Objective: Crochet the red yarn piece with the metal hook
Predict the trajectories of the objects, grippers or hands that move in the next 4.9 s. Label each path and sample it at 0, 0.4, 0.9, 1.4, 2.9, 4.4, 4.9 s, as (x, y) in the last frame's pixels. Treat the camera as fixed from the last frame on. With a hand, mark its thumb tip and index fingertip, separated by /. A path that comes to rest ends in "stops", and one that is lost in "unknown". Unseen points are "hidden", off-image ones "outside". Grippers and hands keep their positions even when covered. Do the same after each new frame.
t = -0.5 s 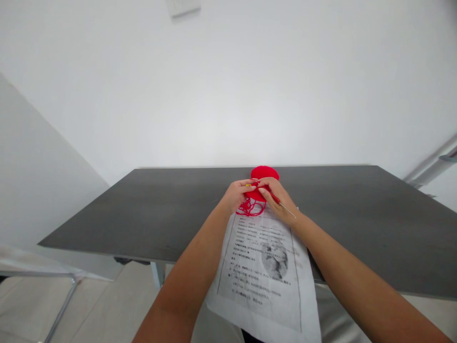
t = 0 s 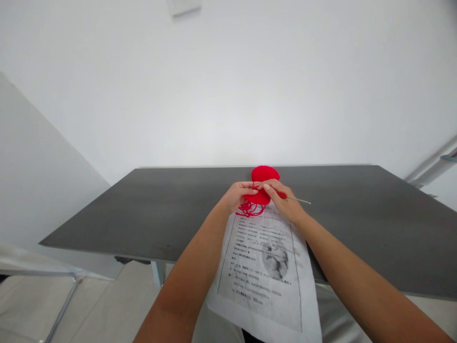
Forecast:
metal crochet hook with red grip: (283, 195) (281, 195) (279, 196) (281, 191) (282, 186) stops
round red crocheted piece: (257, 197) (257, 199) (252, 200) (246, 199) (241, 204) (244, 206) (246, 203)
left hand: (260, 193)/(264, 186) (261, 195)/(263, 182) (258, 192)/(260, 180) (253, 192)/(255, 181) (251, 198)/(258, 189) (254, 202)/(256, 198) (255, 196)/(257, 192)
right hand: (264, 186)/(258, 191) (264, 185)/(258, 190) (260, 190)/(257, 191) (263, 186)/(260, 188) (269, 180)/(267, 186) (270, 184)/(269, 191) (270, 179)/(266, 184)

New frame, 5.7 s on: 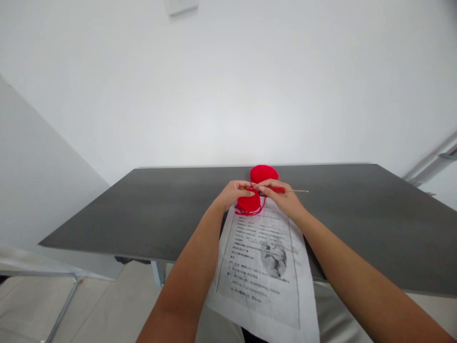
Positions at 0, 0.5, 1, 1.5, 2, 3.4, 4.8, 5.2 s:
metal crochet hook with red grip: (279, 190) (282, 187) (285, 186) (285, 188) (285, 189) (272, 196) (271, 198) (276, 191)
left hand: (256, 195)/(258, 188) (253, 193)/(255, 188) (253, 194)/(255, 190) (253, 197)/(255, 192) (253, 197)/(255, 192) (252, 191)/(256, 187) (253, 186)/(253, 179) (248, 188)/(251, 183)

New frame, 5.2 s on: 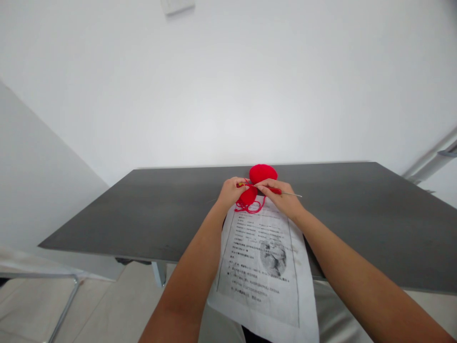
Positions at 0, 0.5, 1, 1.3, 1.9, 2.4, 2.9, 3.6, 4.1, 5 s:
metal crochet hook with red grip: (275, 191) (279, 189) (280, 189) (281, 186) (281, 189) (278, 192) (282, 188) (277, 192) (267, 199) (279, 191)
left hand: (247, 188)/(250, 183) (248, 190)/(252, 186) (248, 192)/(252, 190) (249, 193)/(252, 190) (252, 195)/(251, 194) (255, 197)/(256, 194) (254, 190)/(255, 179) (256, 190)/(256, 175) (256, 185)/(253, 175) (254, 193)/(260, 184)

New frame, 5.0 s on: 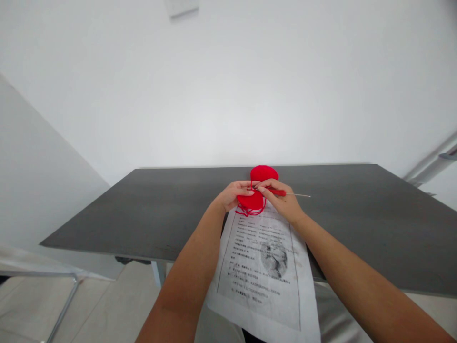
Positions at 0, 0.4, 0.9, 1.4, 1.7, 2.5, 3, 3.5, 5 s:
round red crocheted piece: (251, 200) (250, 202) (245, 203) (243, 201) (242, 201) (238, 205) (243, 204) (238, 203) (241, 208)
left hand: (256, 194)/(261, 184) (257, 195)/(261, 183) (255, 197)/(260, 184) (252, 195)/(258, 178) (251, 194)/(257, 179) (249, 198)/(260, 185) (252, 197)/(260, 182) (248, 196)/(257, 183) (252, 203)/(256, 195)
right hand: (260, 188)/(259, 191) (258, 191)/(256, 191) (260, 189)/(257, 192) (261, 189)/(259, 191) (266, 183)/(263, 188) stops

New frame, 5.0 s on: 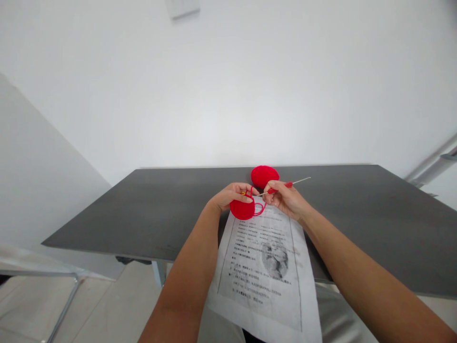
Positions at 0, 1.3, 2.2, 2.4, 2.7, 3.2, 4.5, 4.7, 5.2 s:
round red crocheted piece: (242, 208) (250, 204) stops
left hand: (253, 203)/(257, 195) (259, 195)/(254, 191) (261, 195)/(262, 184) (261, 194)/(261, 177) (259, 194)/(258, 174) (261, 197)/(259, 176) (257, 191)/(258, 177) stops
right hand: (268, 182)/(268, 193) (268, 178)/(265, 187) (274, 173)/(268, 183) (268, 180)/(264, 185) (262, 185)/(259, 186) (260, 188)/(257, 188) (269, 181)/(265, 185) stops

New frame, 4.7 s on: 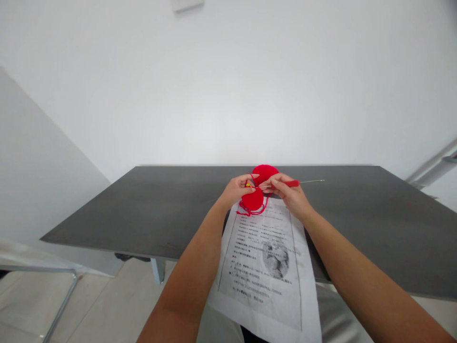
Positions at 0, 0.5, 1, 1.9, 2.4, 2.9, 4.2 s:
metal crochet hook with red grip: (291, 184) (290, 184) (287, 187) (276, 194) (277, 194) (272, 196) (276, 191)
left hand: (258, 191)/(260, 177) (258, 191)/(260, 178) (256, 191)/(259, 177) (258, 188)/(259, 175) (256, 184)/(254, 171) (255, 181)/(254, 173) (250, 188)/(250, 175)
right hand: (272, 180)/(268, 184) (270, 181)/(268, 186) (268, 184)/(265, 188) (262, 189)/(259, 191) (262, 189)/(258, 186) (259, 190)/(255, 184) (264, 185)/(260, 190)

